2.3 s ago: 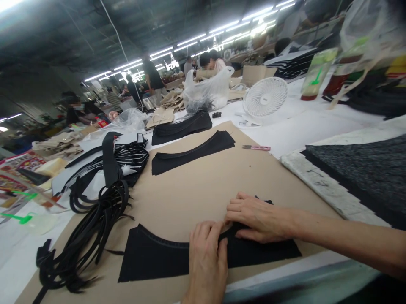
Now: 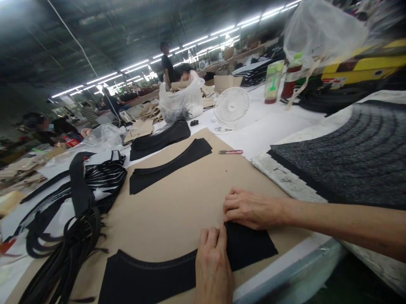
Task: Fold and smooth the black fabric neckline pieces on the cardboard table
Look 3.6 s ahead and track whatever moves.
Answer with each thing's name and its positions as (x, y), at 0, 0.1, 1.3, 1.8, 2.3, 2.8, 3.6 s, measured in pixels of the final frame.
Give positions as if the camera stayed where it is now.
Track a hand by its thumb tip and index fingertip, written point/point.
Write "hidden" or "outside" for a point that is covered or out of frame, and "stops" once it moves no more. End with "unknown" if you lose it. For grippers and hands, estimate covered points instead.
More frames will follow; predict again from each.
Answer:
black fabric neckline piece: (192, 274) (193, 274) (193, 269) (194, 269) (194, 267) (195, 265) (197, 263)
left hand: (217, 244)/(225, 226) (217, 244)/(226, 225) (216, 244)/(227, 222) (225, 243)/(230, 221) (220, 235)/(231, 215) (223, 231)/(233, 212) (225, 231)/(234, 211)
right hand: (233, 219)/(230, 226) (233, 219)/(231, 224) (240, 210)/(235, 218) (240, 215)/(233, 220) (240, 210)/(234, 213) (241, 207)/(237, 212) (251, 205)/(237, 212)

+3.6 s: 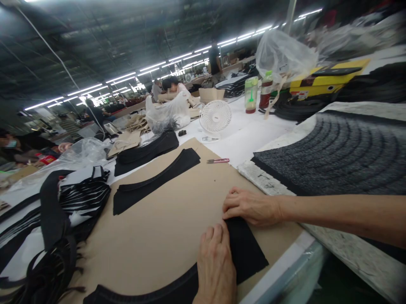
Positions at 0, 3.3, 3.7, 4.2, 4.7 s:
black fabric neckline piece: (188, 287) outside outside outside outside
left hand: (216, 245)/(224, 222) outside outside outside outside/(107, 290)
right hand: (239, 214)/(227, 224) (152, 296)/(136, 299) outside outside/(116, 302) outside

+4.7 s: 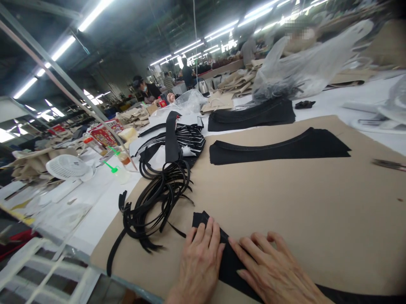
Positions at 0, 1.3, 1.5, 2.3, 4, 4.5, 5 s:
black fabric neckline piece: (260, 291) outside outside outside outside outside outside
left hand: (219, 242)/(220, 224) (221, 260)/(216, 250) (226, 265)/(220, 262) (230, 273)/(216, 278) (245, 294)/(228, 303) (245, 295)/outside (242, 286)/(231, 288)
right hand: (241, 265)/(233, 245) (224, 257)/(228, 265) (228, 264)/(229, 269) (248, 271)/(236, 284) unknown

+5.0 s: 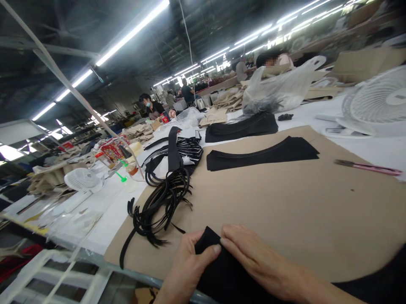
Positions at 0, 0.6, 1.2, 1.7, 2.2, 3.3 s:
black fabric neckline piece: (251, 289) (255, 291) (322, 283) (258, 246) (253, 168) (255, 158)
left hand: (223, 246)/(218, 253) (226, 245)/(221, 249) (232, 233)/(227, 234) (213, 199)/(208, 198) (219, 154)/(216, 154) (367, 207)/(372, 196)
right hand: (225, 242)/(223, 252) (224, 236)/(222, 246) (226, 231)/(235, 248) (354, 259)/(333, 251) (300, 145)/(302, 144) unknown

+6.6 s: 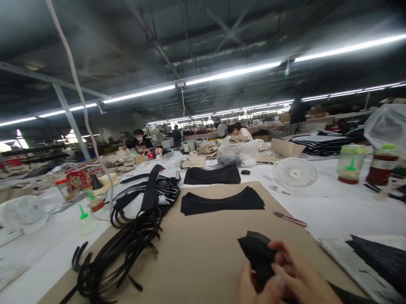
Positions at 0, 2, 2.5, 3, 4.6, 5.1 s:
black fabric neckline piece: (266, 266) (216, 290) stops
thin black fabric strip: hidden hidden (134, 230) (180, 269) hidden hidden

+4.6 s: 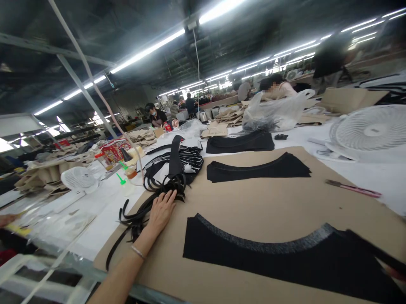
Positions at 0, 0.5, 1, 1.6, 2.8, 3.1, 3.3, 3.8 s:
thin black fabric strip: hidden hidden (248, 265) (219, 233) stops
left hand: (172, 203)/(176, 192) (244, 219)/(243, 212) (221, 257)/(221, 253) (197, 219)/(195, 222) stops

